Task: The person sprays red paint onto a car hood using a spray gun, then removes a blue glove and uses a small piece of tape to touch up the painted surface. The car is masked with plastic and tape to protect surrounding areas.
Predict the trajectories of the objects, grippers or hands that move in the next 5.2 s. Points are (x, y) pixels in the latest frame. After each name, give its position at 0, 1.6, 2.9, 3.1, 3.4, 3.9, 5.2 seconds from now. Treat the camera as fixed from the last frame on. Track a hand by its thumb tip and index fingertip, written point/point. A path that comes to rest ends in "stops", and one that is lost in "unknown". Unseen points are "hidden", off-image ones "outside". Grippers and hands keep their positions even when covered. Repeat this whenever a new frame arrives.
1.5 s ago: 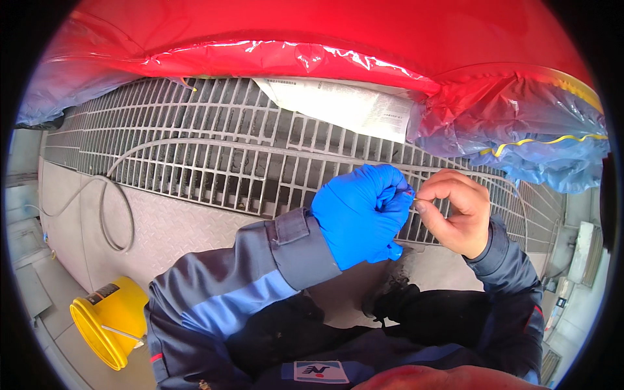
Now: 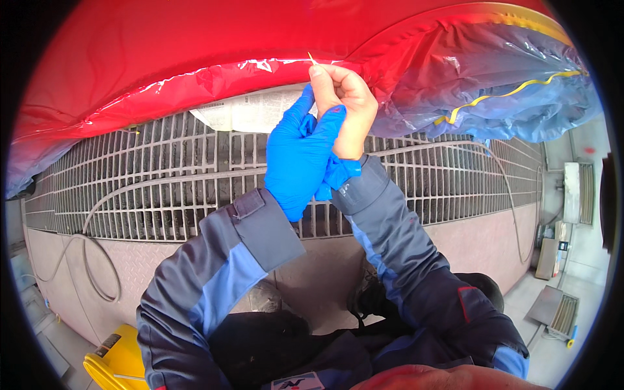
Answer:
thin rolled piece of yellow tape: (313, 60) (302, 43) stops
crumpled loose blue glove: (338, 174) (324, 152) stops
left hand: (337, 110)/(318, 93) (324, 85)/(308, 77) (324, 83)/(312, 79) stops
right hand: (315, 72)/(316, 69) (307, 51)/(306, 53) stops

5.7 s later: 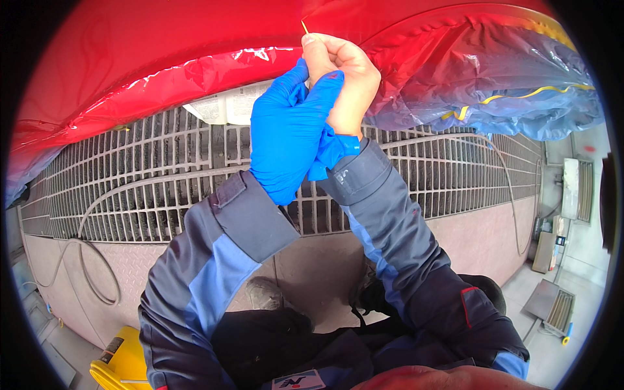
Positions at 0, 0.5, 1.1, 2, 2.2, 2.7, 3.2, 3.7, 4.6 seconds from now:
thin rolled piece of yellow tape: (305, 27) (306, 27) (308, 32) (311, 41) (324, 75) (297, 128) (316, 124) (223, 88) (214, 52)
crumpled loose blue glove: (332, 152) (332, 152) (332, 151) (335, 172) (312, 185) (286, 196) (310, 216) (260, 205) (234, 157)
left hand: (335, 76)/(321, 68) (336, 77)/(321, 68) (328, 75)/(323, 65) (342, 99)/(325, 88) (313, 106)/(313, 101) (270, 116)/(281, 126) (300, 142)/(310, 149) (255, 125)/(260, 123) (235, 85)/(237, 94)

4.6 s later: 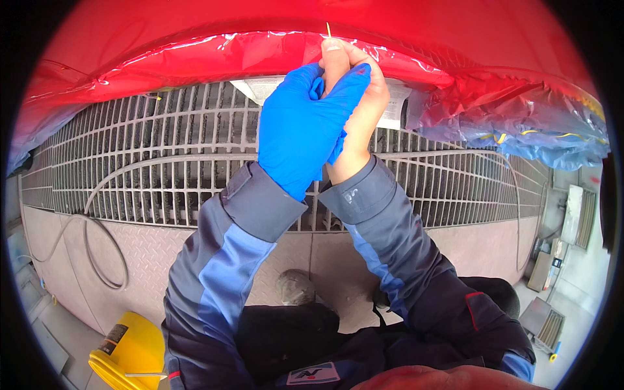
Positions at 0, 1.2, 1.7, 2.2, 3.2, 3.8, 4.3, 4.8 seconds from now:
crumpled loose blue glove: (336, 146) (334, 134) stops
left hand: (361, 74)/(345, 81) (359, 58)/(341, 86) stops
right hand: (332, 46)/(330, 47) (329, 35)/(326, 34) stops

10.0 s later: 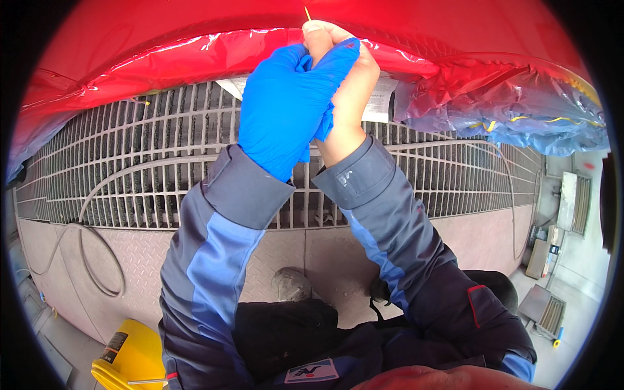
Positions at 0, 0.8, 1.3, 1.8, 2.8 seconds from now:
thin rolled piece of yellow tape: (308, 15) (352, 62) (389, 159) (398, 200) (420, 245)
crumpled loose blue glove: (325, 124) (341, 188) (357, 238) (380, 262) (389, 285)
left hand: (352, 48)/(332, 82) (390, 116)/(361, 116) (384, 160)/(378, 150) (388, 197)/(388, 197) (395, 232)/(384, 238)
right hand: (310, 29)/(309, 28) (352, 77)/(349, 71) (394, 166)/(395, 159) (404, 203)/(408, 201) (425, 246)/(431, 236)

